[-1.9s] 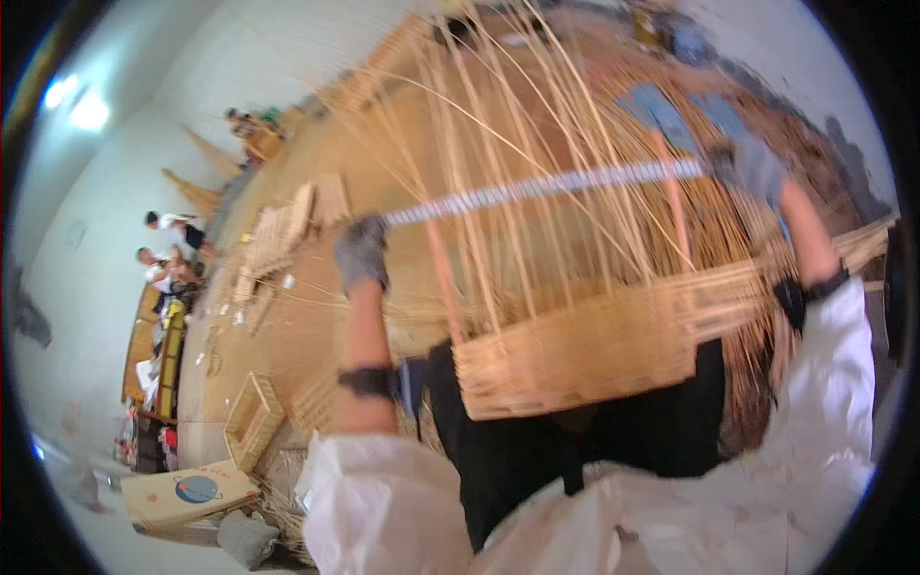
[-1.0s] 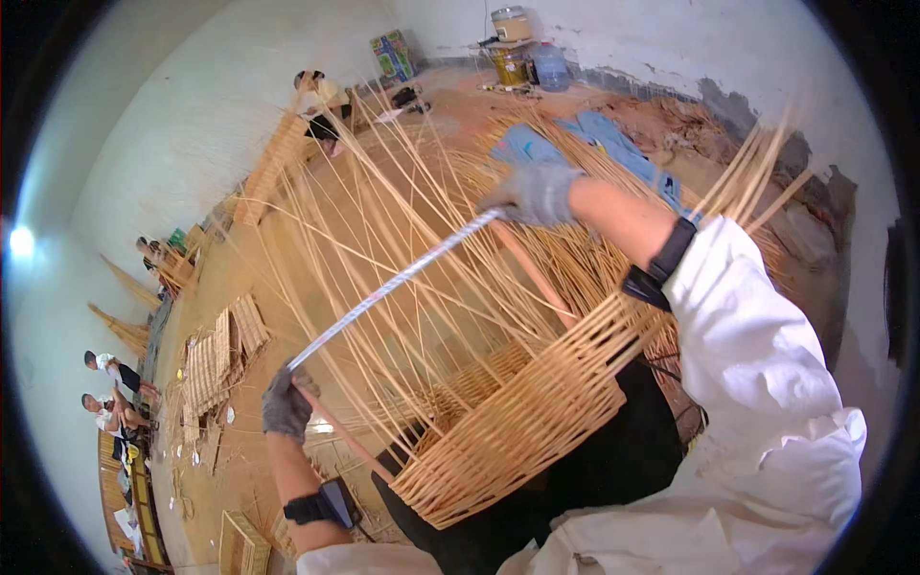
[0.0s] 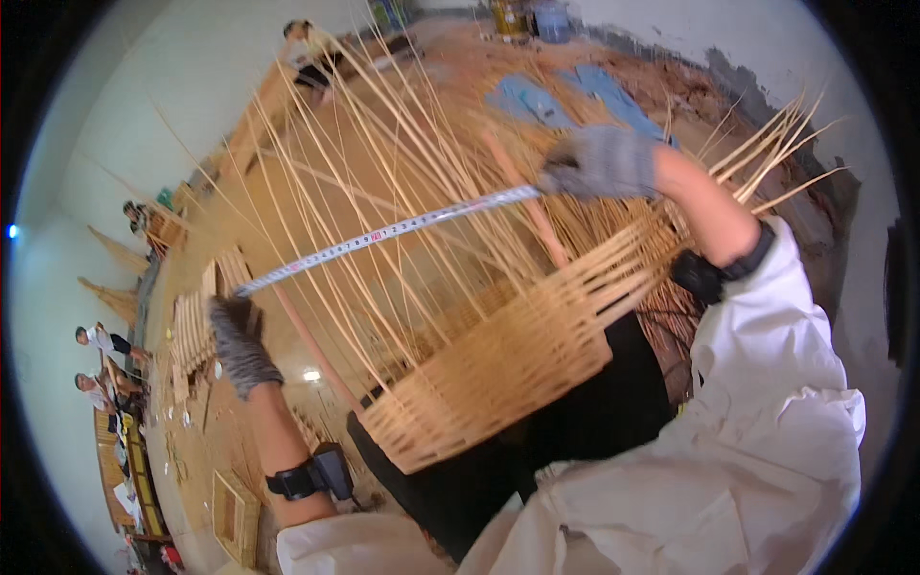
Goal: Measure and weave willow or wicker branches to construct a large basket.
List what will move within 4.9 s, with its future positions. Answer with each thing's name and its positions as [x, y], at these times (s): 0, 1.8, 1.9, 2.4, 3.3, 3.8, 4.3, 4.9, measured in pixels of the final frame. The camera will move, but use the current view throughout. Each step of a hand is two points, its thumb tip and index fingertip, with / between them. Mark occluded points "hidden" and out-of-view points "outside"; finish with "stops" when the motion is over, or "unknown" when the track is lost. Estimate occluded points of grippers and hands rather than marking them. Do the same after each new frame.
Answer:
partly woven wicker basket: [489, 359] [470, 376] [469, 371] [492, 384] [415, 300] [317, 312] [306, 202] [516, 252]
left hand: [220, 313]/[234, 301] [340, 389]/[363, 378] [333, 366]/[342, 359] [485, 434]/[441, 369] [239, 298]/[256, 293] [56, 275]/[70, 236] [151, 314]/[157, 282] [388, 294]/[394, 276]
right hand: [559, 193]/[572, 191] [527, 259]/[536, 221] [546, 224]/[562, 203] [533, 254]/[523, 220] [514, 79]/[537, 86] [512, 69]/[512, 73] [547, 0]/[535, 6] [694, 229]/[677, 215]

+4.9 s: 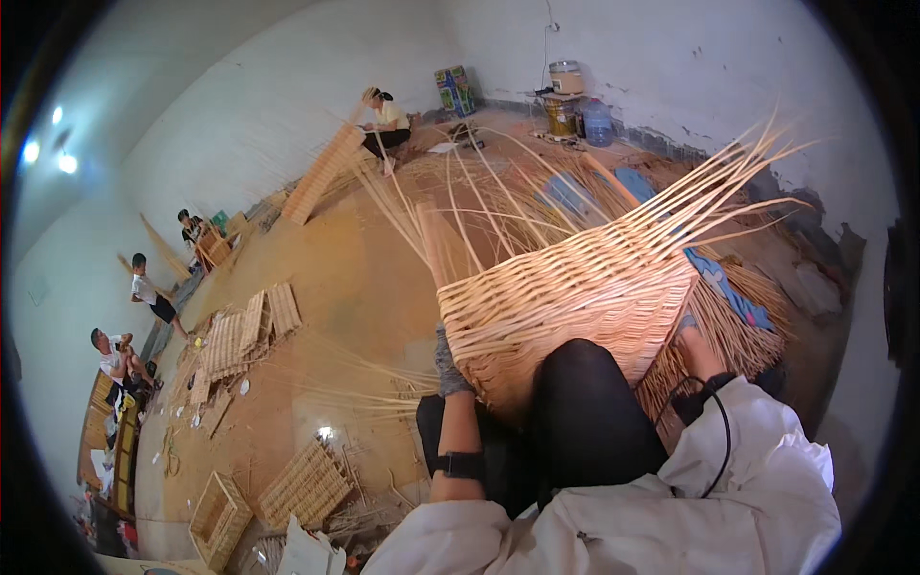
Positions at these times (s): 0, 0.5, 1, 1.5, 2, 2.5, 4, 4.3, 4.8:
partly woven wicker basket: [563, 309] [551, 310] [569, 314] [558, 312] [506, 360] [518, 356] [505, 362] [508, 361] [495, 358]
left hand: [455, 335]/[461, 322] [453, 318]/[450, 308] [463, 286]/[469, 301] [398, 295]/[427, 314] [628, 432]/[608, 370] [479, 406]/[454, 381] [316, 411]/[330, 392] [317, 408]/[333, 393] [283, 430]/[290, 410]
right hand: [698, 300]/[686, 291] [657, 268]/[642, 255] [662, 270]/[647, 266] [685, 270]/[671, 248] [632, 408]/[655, 334] [663, 257]/[612, 276] [592, 247]/[592, 253] [595, 251]/[592, 255] [622, 245]/[615, 237]

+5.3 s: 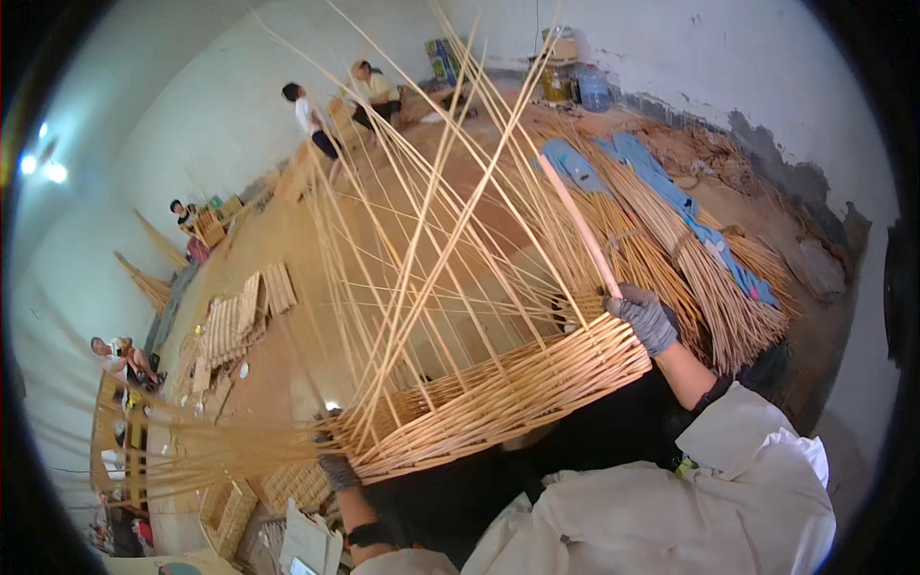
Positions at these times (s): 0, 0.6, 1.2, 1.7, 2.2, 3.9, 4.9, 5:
partly woven wicker basket: [489, 395] [509, 389] [496, 403] [508, 383] [509, 386] [541, 354] [552, 373] [546, 372]
left hand: [318, 423]/[325, 410] [472, 319]/[475, 289] [580, 395]/[545, 336] [515, 427]/[463, 375] [601, 390]/[579, 323] [599, 319]/[582, 303] [625, 402]/[621, 346] [626, 402]/[619, 358]
right hand: [612, 300]/[609, 299] [554, 269]/[540, 236] [580, 374]/[561, 329] [650, 324]/[656, 292] [627, 308]/[620, 300] [661, 549]/[664, 546] [676, 355]/[683, 346] [679, 396]/[685, 388]

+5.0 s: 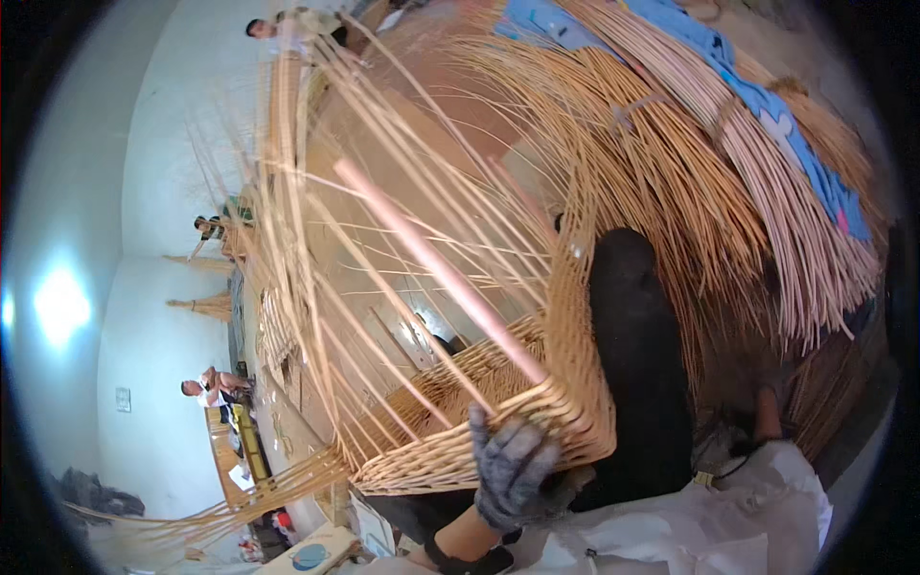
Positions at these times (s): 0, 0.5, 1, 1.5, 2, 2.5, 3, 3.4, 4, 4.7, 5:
partly woven wicker basket: [496, 402] [443, 432] [443, 432] [443, 432] [443, 432] [443, 432] [448, 435] [441, 439] [429, 444] [364, 456] [375, 419]
tape measure: hidden [580, 547] [278, 336] [328, 266] [327, 272] [337, 273] [670, 232] [689, 494] hidden hidden hidden
short willow stick: hidden [740, 446] [251, 38] [329, 31] [352, 4] [357, 73] hidden hidden hidden hidden hidden
left hand: [579, 477]/[551, 447] [571, 500]/[581, 476] [272, 377]/[272, 377] [283, 373]/[295, 374] [283, 368]/[296, 370] [271, 363]/[290, 360] [418, 456]/[400, 443] [485, 445]/[418, 421] [430, 486]/[387, 462] [266, 470]/[294, 468] [255, 428]/[283, 438]
right hand: [720, 373]/[732, 354] [607, 546]/[603, 500] [433, 166]/[405, 122] [455, 81]/[463, 68] [479, 62]/[488, 46] [489, 114]/[495, 101] [748, 395]/[746, 384] [690, 368]/[692, 333] [560, 491]/[596, 400] [402, 171]/[416, 85] [487, 154]/[541, 127]

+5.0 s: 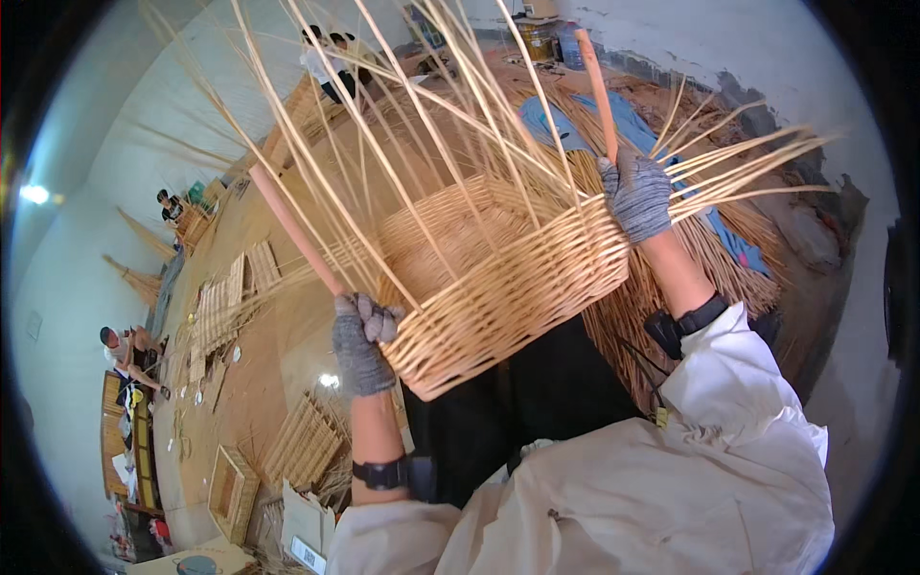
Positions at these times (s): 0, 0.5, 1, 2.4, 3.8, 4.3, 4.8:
partly woven wicker basket: [496, 280] [510, 254] [485, 329] [490, 338] stops
tape measure: hidden hidden hidden hidden [609, 357] [405, 199] [456, 181]
left hand: [337, 293]/[361, 313] [343, 252]/[360, 266] [353, 327]/[368, 337] [502, 301]/[475, 284] [586, 364]/[582, 348] [288, 264]/[299, 273] [324, 276]/[328, 280]
right hand: [599, 157]/[614, 157] [581, 116]/[597, 122] [559, 229]/[579, 233] [673, 420]/[674, 419] [622, 375]/[617, 347] [554, 173]/[552, 171] [569, 142]/[571, 142]

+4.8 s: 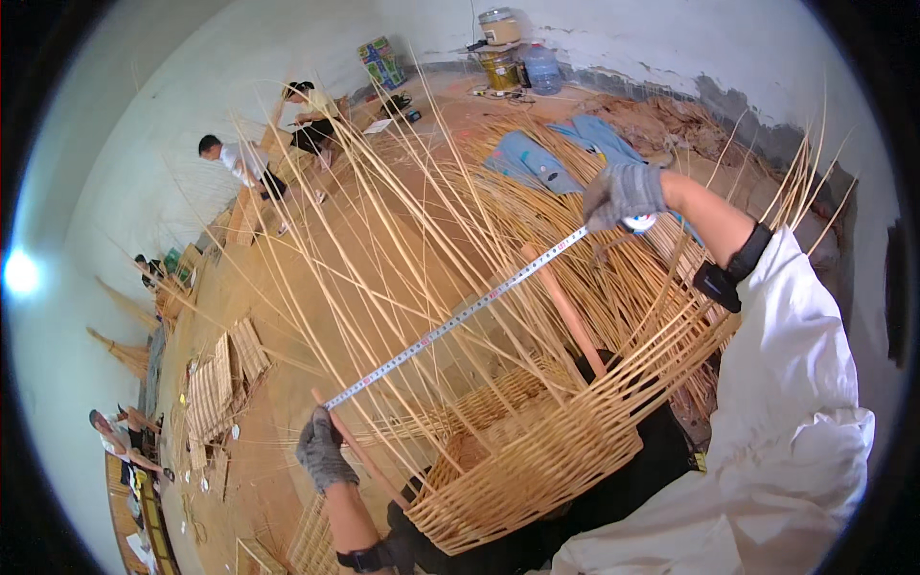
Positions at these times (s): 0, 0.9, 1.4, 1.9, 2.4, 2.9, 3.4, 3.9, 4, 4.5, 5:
tape measure: [467, 312] [440, 321] [485, 392] [539, 387] [509, 420] [510, 425] [520, 405] [520, 407] [512, 412] [513, 408] [522, 400]
left hand: [317, 410]/[324, 411] [349, 420]/[324, 401] [344, 441]/[330, 436] [413, 492]/[402, 493] [406, 494]/[396, 494] stops
right hand: [594, 225]/[595, 222] [556, 248]/[550, 253] [621, 364]/[638, 356] [641, 416]/[647, 412] [633, 433]/[641, 424] [636, 442]/[651, 436] [645, 421]/[649, 408] [639, 426]/[645, 418] [631, 432]/[639, 426] [639, 429]/[644, 426] [641, 421]/[646, 416]

